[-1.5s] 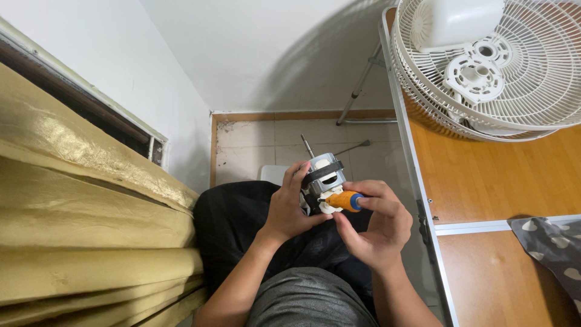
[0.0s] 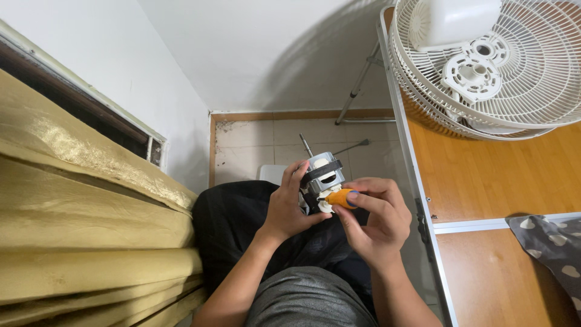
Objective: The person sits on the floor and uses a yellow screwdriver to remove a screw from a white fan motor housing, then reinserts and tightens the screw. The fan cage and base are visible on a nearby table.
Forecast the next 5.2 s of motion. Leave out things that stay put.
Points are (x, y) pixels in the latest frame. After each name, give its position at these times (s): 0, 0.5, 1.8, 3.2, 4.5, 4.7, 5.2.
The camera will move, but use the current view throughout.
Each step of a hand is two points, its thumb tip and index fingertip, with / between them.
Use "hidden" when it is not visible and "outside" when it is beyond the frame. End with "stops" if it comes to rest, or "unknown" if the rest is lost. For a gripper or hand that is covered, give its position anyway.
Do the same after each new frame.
right hand: (331, 205)/(351, 194) (327, 210)/(348, 197) (337, 203)/(347, 198) (343, 206)/(357, 196) (339, 206)/(363, 197) (336, 204)/(362, 196) (338, 202)/(352, 188)

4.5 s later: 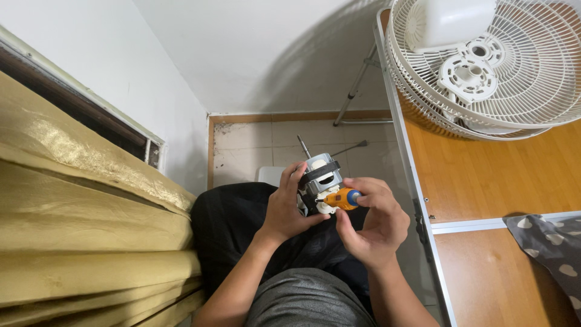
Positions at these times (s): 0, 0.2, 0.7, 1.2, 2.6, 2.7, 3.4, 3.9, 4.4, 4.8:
right hand: (337, 208)/(361, 198) (333, 205)/(360, 197) (336, 204)/(349, 190) (329, 206)/(351, 195) (337, 204)/(349, 193) (340, 206)/(350, 195) (343, 206)/(353, 199) (335, 201)/(354, 199) (325, 210)/(347, 201) (337, 201)/(349, 194)

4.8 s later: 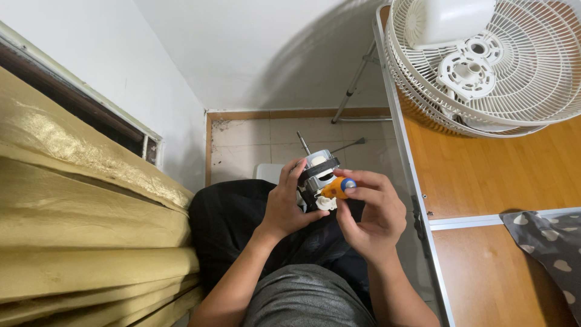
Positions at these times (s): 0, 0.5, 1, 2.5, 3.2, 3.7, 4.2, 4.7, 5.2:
yellow-orange screwdriver with blue cap: (334, 189) (337, 189) (332, 186) (319, 187) (312, 196) (315, 199) (315, 201) (320, 202) (316, 205)
metal fan motor with white gearbox: (320, 176) (320, 175) (320, 171) (311, 174) (309, 177) (311, 181) stops
left hand: (332, 214)/(304, 159) (332, 212)/(304, 155) (333, 206)/(305, 148) (328, 209)/(297, 149) (324, 212)/(295, 154) (321, 216)/(295, 161) (321, 219)/(294, 167) stops
right hand: (336, 197)/(348, 190) (332, 198)/(355, 188) (329, 196)/(344, 181) (321, 195)/(328, 178) (311, 209)/(318, 188) (312, 213)/(321, 195) (314, 213)/(320, 200) (323, 206)/(324, 194) (320, 213)/(320, 197)

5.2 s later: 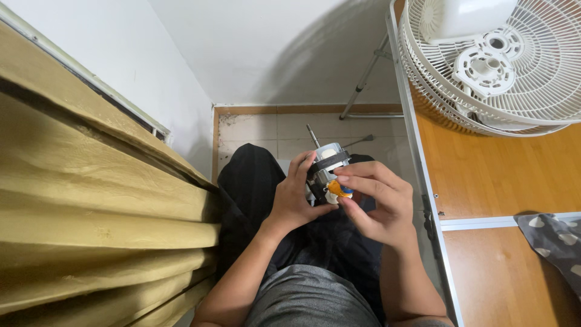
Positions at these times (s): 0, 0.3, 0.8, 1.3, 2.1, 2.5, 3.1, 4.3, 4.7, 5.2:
yellow-orange screwdriver with blue cap: (338, 188) (340, 187) (337, 189) (331, 187) (331, 190) (329, 188) (333, 185) (348, 188) (357, 191) (360, 186)
left hand: (339, 206)/(314, 151) (339, 207)/(313, 151) (339, 207)/(312, 151) (335, 205)/(309, 150) (334, 205)/(307, 150) (334, 206)/(305, 149) (334, 201)/(321, 179) (331, 203)/(315, 185) (330, 202)/(315, 184) (331, 202)/(309, 176)
right hand: (341, 197)/(342, 179) (342, 196)/(346, 182) (348, 197)/(341, 183) (330, 195)/(336, 177) (333, 200)/(332, 186) (324, 197)/(330, 182) (330, 191)/(335, 176) (345, 188)/(363, 173) (357, 191)/(379, 173) (357, 188)/(358, 167)

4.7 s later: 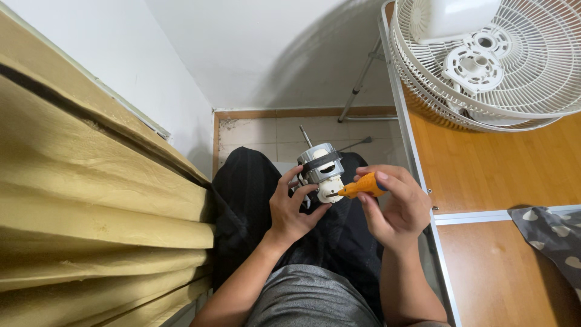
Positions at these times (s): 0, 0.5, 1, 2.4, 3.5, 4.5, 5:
yellow-orange screwdriver with blue cap: (356, 188) (359, 184) (350, 192) (341, 181) stops
left hand: (330, 202)/(315, 183) (331, 202)/(309, 175) (333, 202)/(308, 171) (329, 197)/(306, 165) stops
right hand: (356, 189)/(378, 170) (356, 186)/(357, 165) (347, 182)/(344, 161) (319, 192)/(324, 187) stops

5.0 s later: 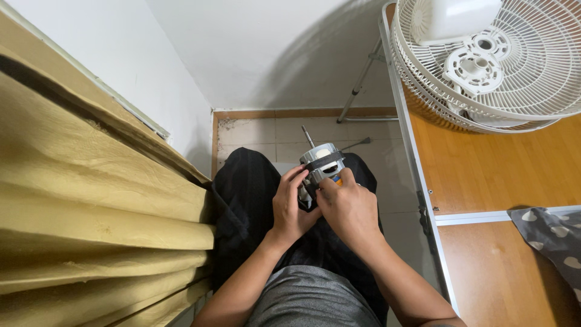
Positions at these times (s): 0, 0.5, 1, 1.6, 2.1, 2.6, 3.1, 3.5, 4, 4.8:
yellow-orange screwdriver with blue cap: (339, 183) (338, 183) (337, 183) (338, 183) (337, 182) (340, 178) (332, 187) (334, 186) (364, 200) (349, 204)
left hand: (328, 197)/(306, 167) (328, 198)/(305, 167) (326, 199)/(304, 169) (327, 200)/(303, 169) (326, 202)/(301, 169) (302, 195)/(298, 176) (268, 174)/(328, 168) (284, 169)/(344, 174) (272, 151)/(336, 148) (265, 150)/(328, 137)
right hand: (319, 192)/(325, 189) (319, 193)/(324, 187) (318, 194)/(323, 188) (318, 194)/(322, 188) (316, 195)/(320, 187) (317, 194)/(319, 185) (316, 211)/(314, 197) (320, 206)/(315, 195) (360, 163)/(357, 148) (344, 165)/(341, 147)

